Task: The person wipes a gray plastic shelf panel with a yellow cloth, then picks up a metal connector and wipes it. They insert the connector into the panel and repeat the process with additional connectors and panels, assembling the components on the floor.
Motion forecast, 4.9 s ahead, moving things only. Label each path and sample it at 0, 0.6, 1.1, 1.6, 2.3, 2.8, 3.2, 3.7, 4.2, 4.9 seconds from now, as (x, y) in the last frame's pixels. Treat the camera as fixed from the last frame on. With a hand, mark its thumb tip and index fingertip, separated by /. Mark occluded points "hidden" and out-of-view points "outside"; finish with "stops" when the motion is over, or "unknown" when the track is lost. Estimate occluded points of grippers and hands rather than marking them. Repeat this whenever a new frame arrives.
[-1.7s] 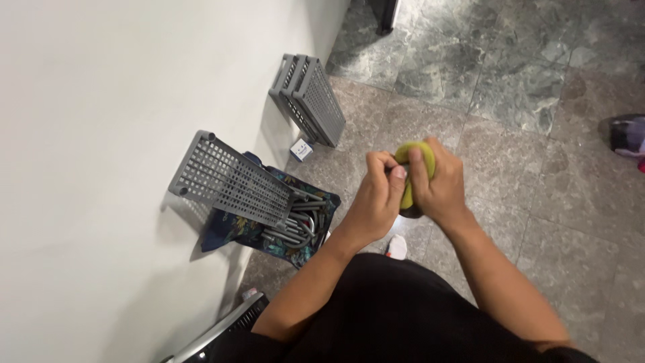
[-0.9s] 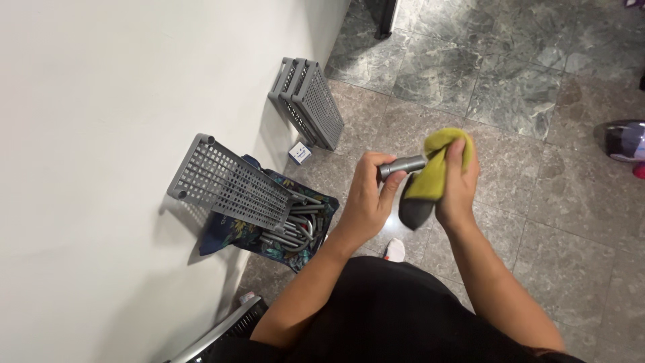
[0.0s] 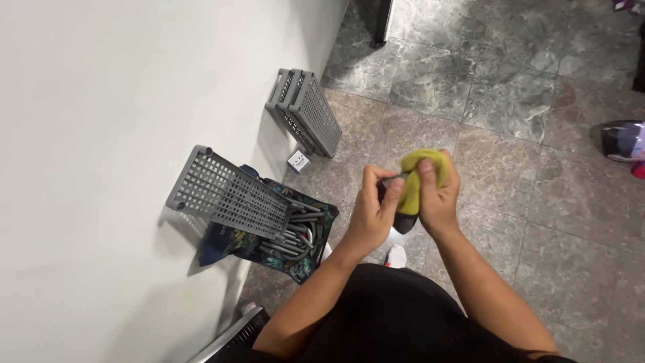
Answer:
yellow and gray cloth: (417, 184) (436, 189) (420, 178) (416, 178) (357, 208) (344, 217) (347, 210) (326, 201) (340, 194) (400, 151)
short gray tube connector: (395, 180) (395, 173) (392, 174) (384, 173) (332, 185) (319, 199) (323, 188) (309, 180) (325, 174) (387, 114)
gray perforated shelf panel: (228, 196) (228, 196) (228, 196) (228, 196) (228, 196) (249, 192) (249, 164) (295, 140) (318, 141) (308, 144)
left hand: (398, 185)/(392, 180) (394, 183)/(387, 171) (398, 181)/(385, 169) (388, 182)/(387, 166) (292, 198)/(281, 195) (234, 194)/(226, 199) (235, 171)/(233, 165) (296, 152)/(289, 141) (315, 148)/(310, 142) (307, 157)/(298, 138)
right hand: (426, 157)/(421, 158) (432, 153)/(424, 150) (406, 172)/(414, 155) (402, 165)/(415, 166) (338, 195)/(340, 175) (326, 207)/(327, 189) (327, 199)/(328, 179) (310, 191)/(311, 169) (322, 188)/(331, 164) (389, 127)/(402, 116)

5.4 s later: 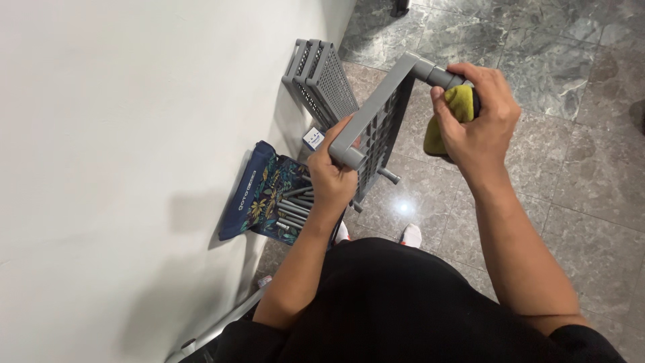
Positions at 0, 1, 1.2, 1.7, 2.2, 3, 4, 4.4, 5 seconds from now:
yellow and gray cloth: (451, 118) (439, 132) (432, 133) (391, 148) (399, 171) (394, 172) (416, 234) (397, 187) (418, 158)
short gray tube connector: (444, 79) (432, 89) (420, 92) (365, 102) (298, 128) (252, 123) (255, 135) stops
gray perforated shelf panel: (378, 123) (376, 133) (372, 141) (340, 148) (283, 166) (257, 163) (265, 174) stops
short gray tube connector: hidden hidden hidden hidden hidden hidden (344, 198) (365, 184) (393, 138)
left hand: (358, 141)/(354, 117) (380, 163)/(366, 125) (384, 168)/(362, 122) (329, 179)/(306, 139) (267, 184)/(252, 153) (249, 168)/(229, 157) (351, 195)/(344, 199) (369, 184)/(364, 179) (393, 140)/(389, 127)
right hand: (438, 91)/(452, 72) (431, 95)/(438, 86) (423, 97)/(429, 90) (369, 123)/(377, 92) (380, 146)/(381, 132) (390, 150)/(387, 145) (427, 230)/(425, 234) (407, 188)/(404, 189) (406, 157)/(410, 142)

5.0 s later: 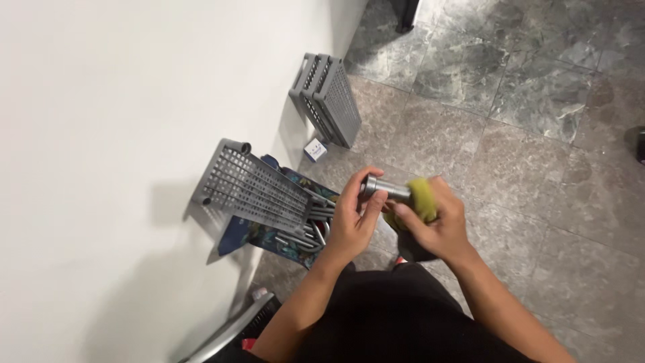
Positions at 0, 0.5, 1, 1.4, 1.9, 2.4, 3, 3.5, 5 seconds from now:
yellow and gray cloth: (415, 214) (458, 245) (467, 270) (451, 268) (452, 279) (438, 261) (450, 286) (447, 276) (489, 293)
short gray tube connector: (386, 189) (448, 248) (455, 279) (423, 256) (422, 258) (416, 245) (447, 255) (453, 264) (488, 294)
left hand: (385, 194)/(382, 173) (459, 268)/(449, 225) (468, 299)/(464, 263) (424, 272)/(428, 232) (426, 274)/(429, 232) (409, 264)/(439, 227) (429, 252)/(443, 244) (454, 285)/(453, 257) (491, 310)/(502, 284)
right hand: (400, 209)/(408, 191) (457, 244)/(468, 218) (502, 236)/(478, 228) (460, 263)/(465, 256) (473, 251)/(471, 239) (421, 275)/(436, 254) (456, 263)/(476, 256) (466, 274)/(474, 255) (515, 271)/(519, 276)

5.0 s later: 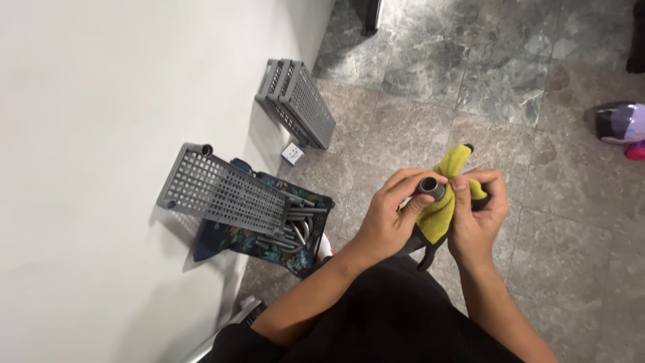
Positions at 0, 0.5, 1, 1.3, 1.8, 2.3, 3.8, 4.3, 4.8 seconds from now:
yellow and gray cloth: (443, 202) (438, 180) (445, 182) (448, 184) (430, 193) (443, 180) (376, 197) (369, 185) (397, 199)
short gray tube connector: (431, 188) (420, 191) (426, 175) (428, 172) (430, 178) (431, 184) (362, 155) (329, 139) (372, 150)
left hand: (433, 196)/(441, 179) (435, 204)/(432, 178) (429, 190)/(418, 169) (433, 188)/(427, 170) (419, 184)/(416, 164) (432, 192)/(432, 171) (365, 154)/(381, 149) (323, 138)/(339, 127) (374, 149)/(381, 149)
right hand: (457, 177)/(463, 182) (443, 184)/(463, 166) (437, 198)/(455, 193) (436, 215)/(454, 180) (423, 207)/(439, 195) (448, 172)/(453, 168) (372, 195)/(368, 193) (385, 197)/(371, 179) (394, 140)/(395, 141)

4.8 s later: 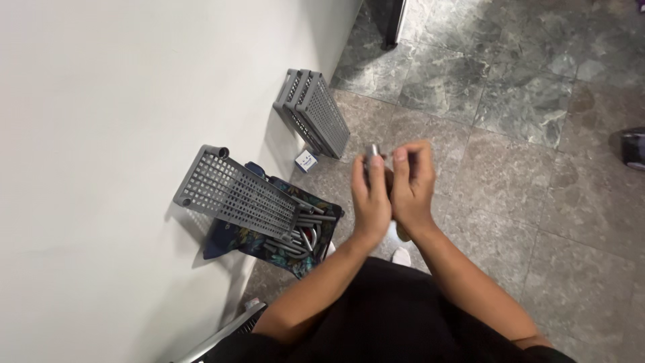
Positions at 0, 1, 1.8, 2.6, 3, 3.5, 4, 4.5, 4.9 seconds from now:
yellow and gray cloth: (397, 207) (375, 134) (393, 141) (381, 166) (396, 145) (398, 145) (380, 140) (382, 153) (394, 155)
short gray tube connector: (374, 157) (366, 169) (379, 175) (397, 160) (389, 177) (379, 168) (377, 174) (374, 175) (384, 176)
left hand: (376, 157)/(383, 157) (336, 172)/(371, 150) (357, 167)/(387, 157) (369, 161)/(390, 161) (375, 165)/(391, 165) (366, 153)/(384, 157) (360, 156)/(377, 152) (360, 157)/(378, 151) (372, 161)/(389, 162)
right hand: (395, 149)/(397, 150) (375, 164)/(371, 150) (386, 169)/(377, 155) (378, 193)/(372, 172) (398, 174)/(386, 157) (408, 165)/(396, 140) (386, 169)/(378, 147) (394, 171)/(375, 153) (398, 167)/(397, 141)

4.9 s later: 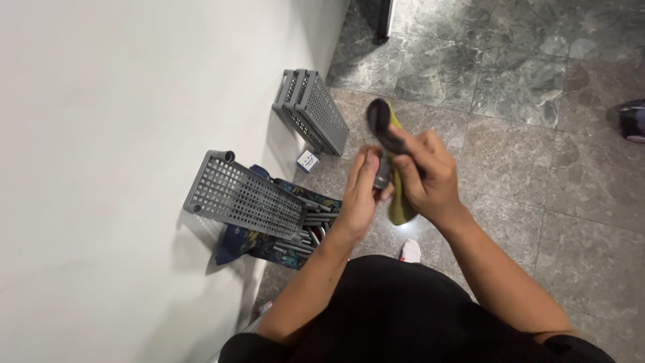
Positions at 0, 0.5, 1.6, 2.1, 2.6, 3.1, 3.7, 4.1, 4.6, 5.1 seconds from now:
yellow and gray cloth: (391, 151) (376, 169) (387, 140) (382, 161) (387, 157) (373, 146) (390, 142) (378, 157) (384, 152) (387, 143)
short gray tube connector: (382, 172) (376, 191) (384, 160) (379, 164) (379, 151) (359, 132) (365, 132) (369, 131) (374, 146) (382, 148)
left hand: (369, 159)/(386, 159) (365, 161)/(385, 153) (381, 168)/(377, 162) (358, 157)/(365, 157) (369, 160)/(384, 161) (350, 144)/(376, 146) (372, 153)/(381, 146) (351, 147)/(366, 140) (360, 153)/(368, 147) (373, 159)/(371, 151)
right hand: (395, 163)/(393, 137) (386, 178)/(372, 162) (394, 166)/(389, 131) (391, 180)/(384, 160) (392, 157)/(380, 137) (378, 174)/(382, 132) (393, 171)/(391, 137) (376, 179)/(372, 150) (384, 176)/(375, 149) (384, 163)/(383, 137)

